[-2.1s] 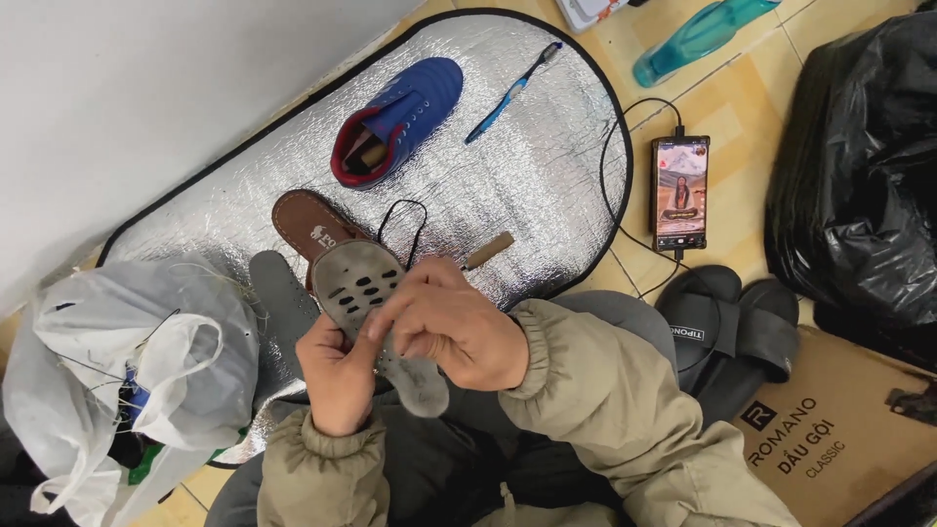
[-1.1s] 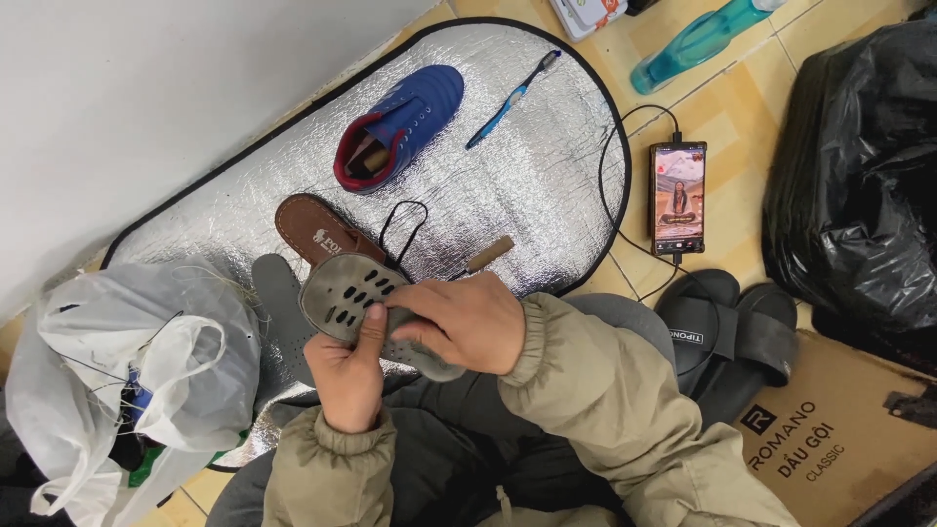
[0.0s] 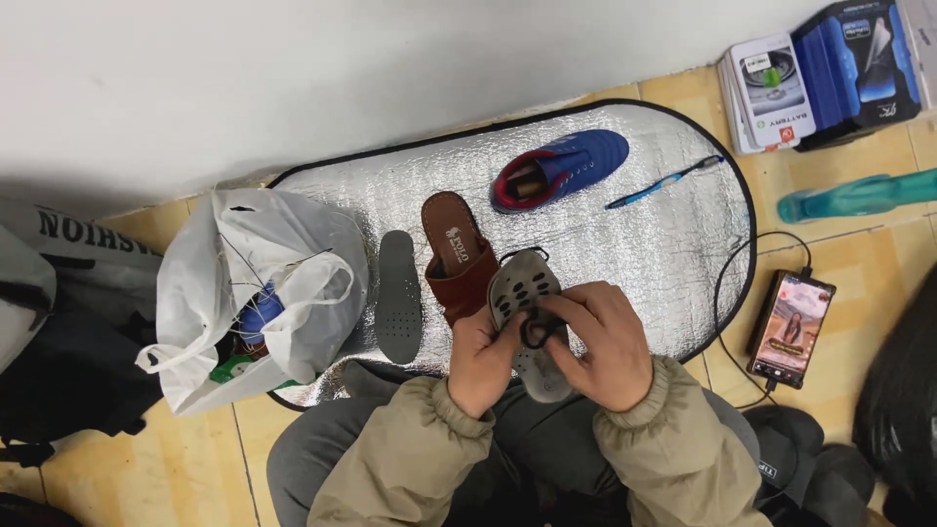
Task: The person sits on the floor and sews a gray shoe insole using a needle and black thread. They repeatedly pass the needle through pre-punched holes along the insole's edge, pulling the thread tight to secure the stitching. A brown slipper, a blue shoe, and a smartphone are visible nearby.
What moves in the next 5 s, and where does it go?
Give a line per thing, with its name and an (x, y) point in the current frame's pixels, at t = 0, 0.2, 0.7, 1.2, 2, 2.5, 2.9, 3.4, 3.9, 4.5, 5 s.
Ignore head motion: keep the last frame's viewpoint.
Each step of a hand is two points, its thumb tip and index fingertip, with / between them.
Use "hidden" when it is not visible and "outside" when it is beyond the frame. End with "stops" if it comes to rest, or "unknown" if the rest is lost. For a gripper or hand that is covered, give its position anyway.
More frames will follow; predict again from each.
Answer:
left hand: (520, 321)/(527, 319) (538, 315)/(530, 310) (532, 304)/(519, 299) (527, 324)/(535, 312) (524, 307)/(518, 295) (523, 307)/(524, 300) (514, 299)/(517, 295) (522, 309)/(524, 296) (517, 306)/(517, 294) (520, 318)/(529, 321) (528, 304)/(520, 286)
right hand: (545, 327)/(538, 297) (553, 320)/(537, 313) (535, 323)/(526, 310) (545, 317)/(547, 315) (558, 342)/(550, 343) (563, 341)/(556, 342) (553, 340)/(548, 343) (566, 342)/(559, 344) (564, 354)/(558, 353) (547, 321)/(547, 310) (534, 318)/(537, 302)

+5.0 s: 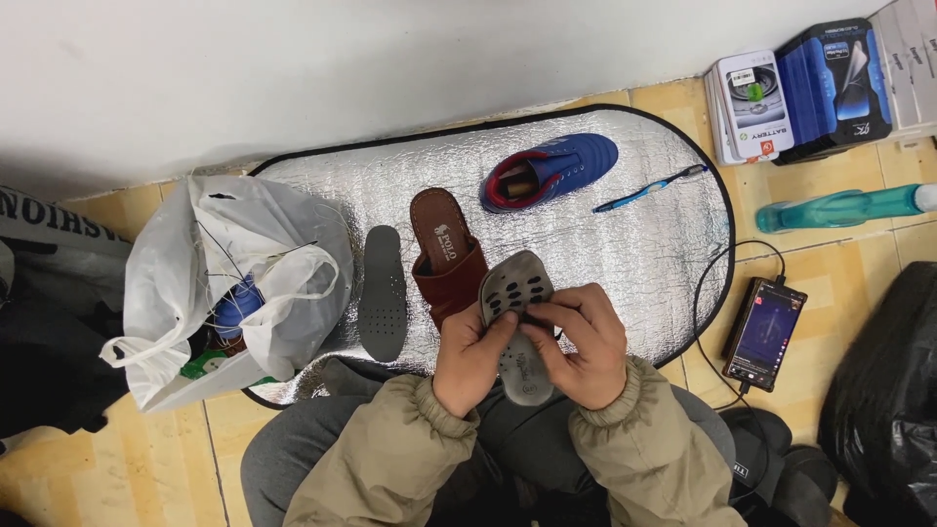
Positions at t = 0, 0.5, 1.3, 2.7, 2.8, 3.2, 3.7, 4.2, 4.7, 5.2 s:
right hand: (524, 319)/(528, 304) (537, 311)/(535, 310) (533, 308)/(529, 302) (531, 304)/(525, 298) stops

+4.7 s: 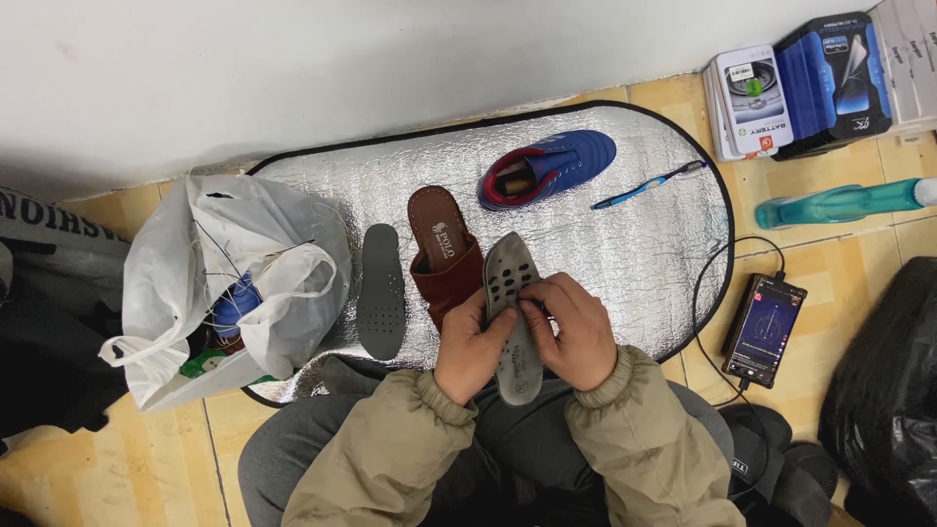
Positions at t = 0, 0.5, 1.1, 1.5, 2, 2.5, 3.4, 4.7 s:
light gray insole with black stitches: (514, 316) (514, 317) (514, 316) (517, 314) (521, 317) (517, 315) (400, 264) (315, 245)
black thread (lace): (523, 303) (520, 301) (522, 300) (525, 300) (551, 311) (541, 313) (543, 285) (531, 272)
left hand: (511, 305)/(511, 290) (511, 307)/(514, 291) (513, 308)/(511, 289) (514, 296)/(509, 288) (518, 292)/(506, 292) (511, 299)/(505, 294) (397, 257)/(380, 242) (309, 250)/(305, 217)
right hand: (525, 297)/(519, 291) (524, 297)/(518, 289) (524, 295)/(518, 290) (528, 294)/(524, 291) (538, 313)/(553, 281) (551, 319)/(546, 314) (591, 299)/(583, 299) (742, 243)/(729, 230)

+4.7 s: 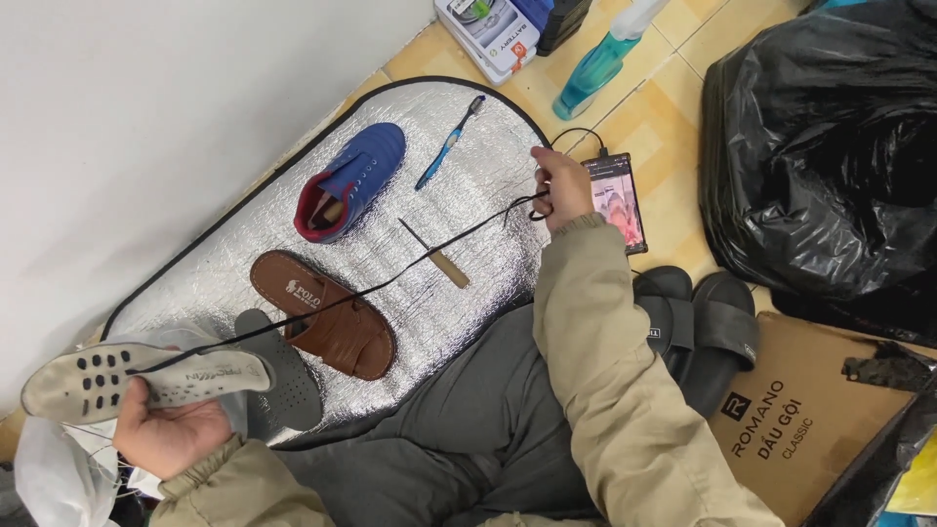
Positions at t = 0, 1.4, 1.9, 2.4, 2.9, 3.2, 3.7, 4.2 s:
light gray insole with black stitches: (146, 379) (355, 329) (382, 333) (345, 322) (374, 332) (341, 333) (270, 339) (319, 333)
black thread (lace): (388, 281) (345, 318) (371, 308) (359, 316) (394, 305) (392, 293) (358, 306) (410, 282)
left hand: (137, 388)/(125, 360) (372, 358)/(363, 335) (399, 357)/(398, 357) (383, 355)/(386, 354) (383, 352)/(391, 357) (349, 351)/(358, 356) (293, 347)/(293, 355) (336, 351)/(337, 354)
right hand: (544, 155)/(532, 148) (355, 324)/(349, 317) (377, 293)/(376, 281) (355, 323)/(353, 318) (403, 266)/(407, 257) (424, 239)/(431, 230) (412, 261)/(391, 247) (348, 350)/(333, 337)

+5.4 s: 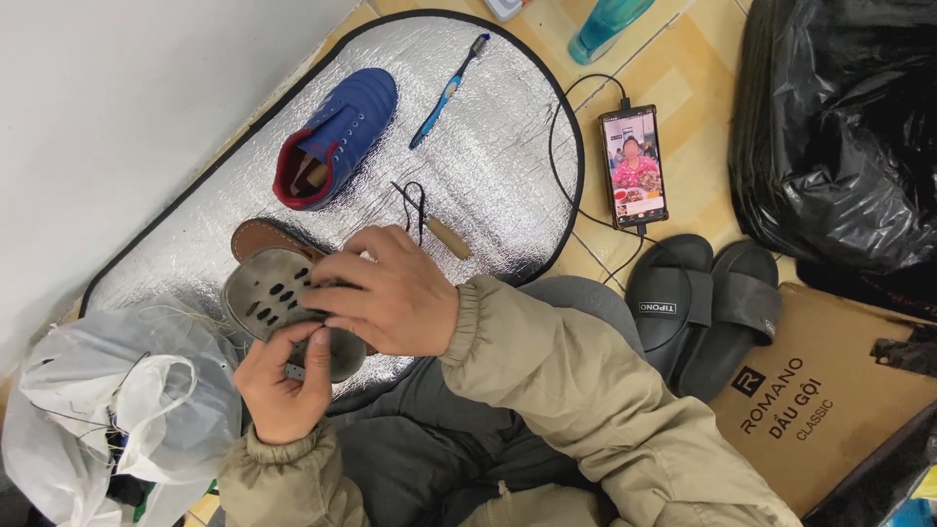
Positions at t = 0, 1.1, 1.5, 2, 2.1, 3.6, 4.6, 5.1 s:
light gray insole with black stitches: (293, 310) (330, 316) (345, 312) (337, 306) (339, 308) (333, 355) (340, 354) (341, 357)
black thread (lace): (410, 220) (351, 295) (345, 262) (371, 248) (383, 238) (393, 342) (391, 356) (394, 357)
left hand: (321, 338)/(315, 327) (321, 328)/(322, 322) (348, 328)/(350, 305) (339, 329)/(346, 314) (343, 330)/(350, 315) (324, 353)/(333, 337) (333, 352)/(337, 340) (334, 356)/(332, 352)
right hand: (329, 319)/(308, 299) (348, 270)/(330, 274) (339, 308)/(319, 292) (335, 307)/(319, 295) (332, 309)/(322, 297) (347, 313)/(334, 314) (361, 324)/(347, 320) (361, 321)/(359, 315)

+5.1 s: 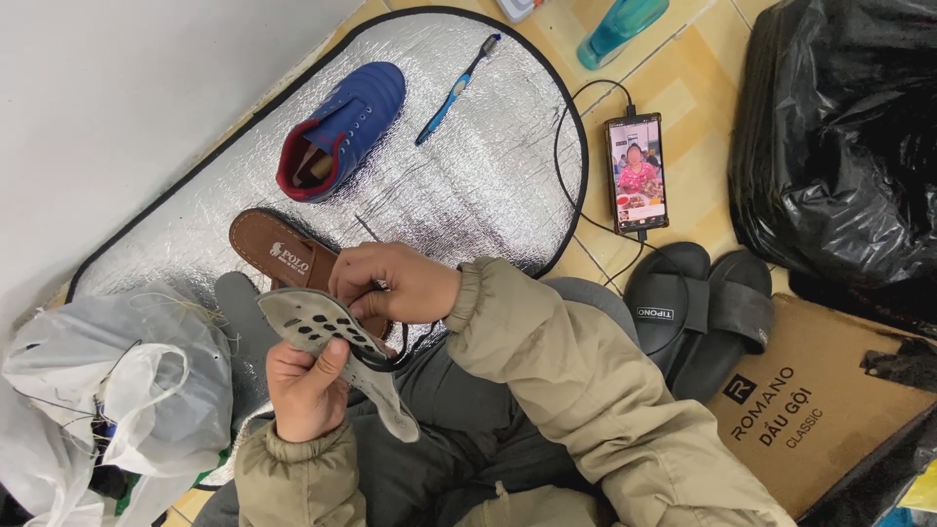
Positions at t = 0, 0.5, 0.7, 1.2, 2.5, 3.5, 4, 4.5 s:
light gray insole with black stitches: (341, 350) (341, 349) (342, 362) (341, 362) (351, 348) (360, 362) (353, 353) (351, 361)
black thread (lace): (395, 351) (398, 354) (410, 352) (387, 359) (386, 352) (394, 367) (384, 359) (411, 363)
left hand: (334, 348)/(331, 344) (337, 347)/(334, 338) (340, 359)/(318, 385) (340, 358)/(337, 363) (340, 346)/(342, 328) (355, 355)/(357, 341) (343, 349)/(347, 334) (345, 357)/(347, 341)
right hand: (363, 314)/(362, 307) (363, 312)/(353, 305) (359, 277)/(352, 278) (354, 301)/(327, 280) (356, 311)/(338, 315) (345, 298)/(342, 303) (349, 316)/(347, 315) (351, 313)/(341, 316)

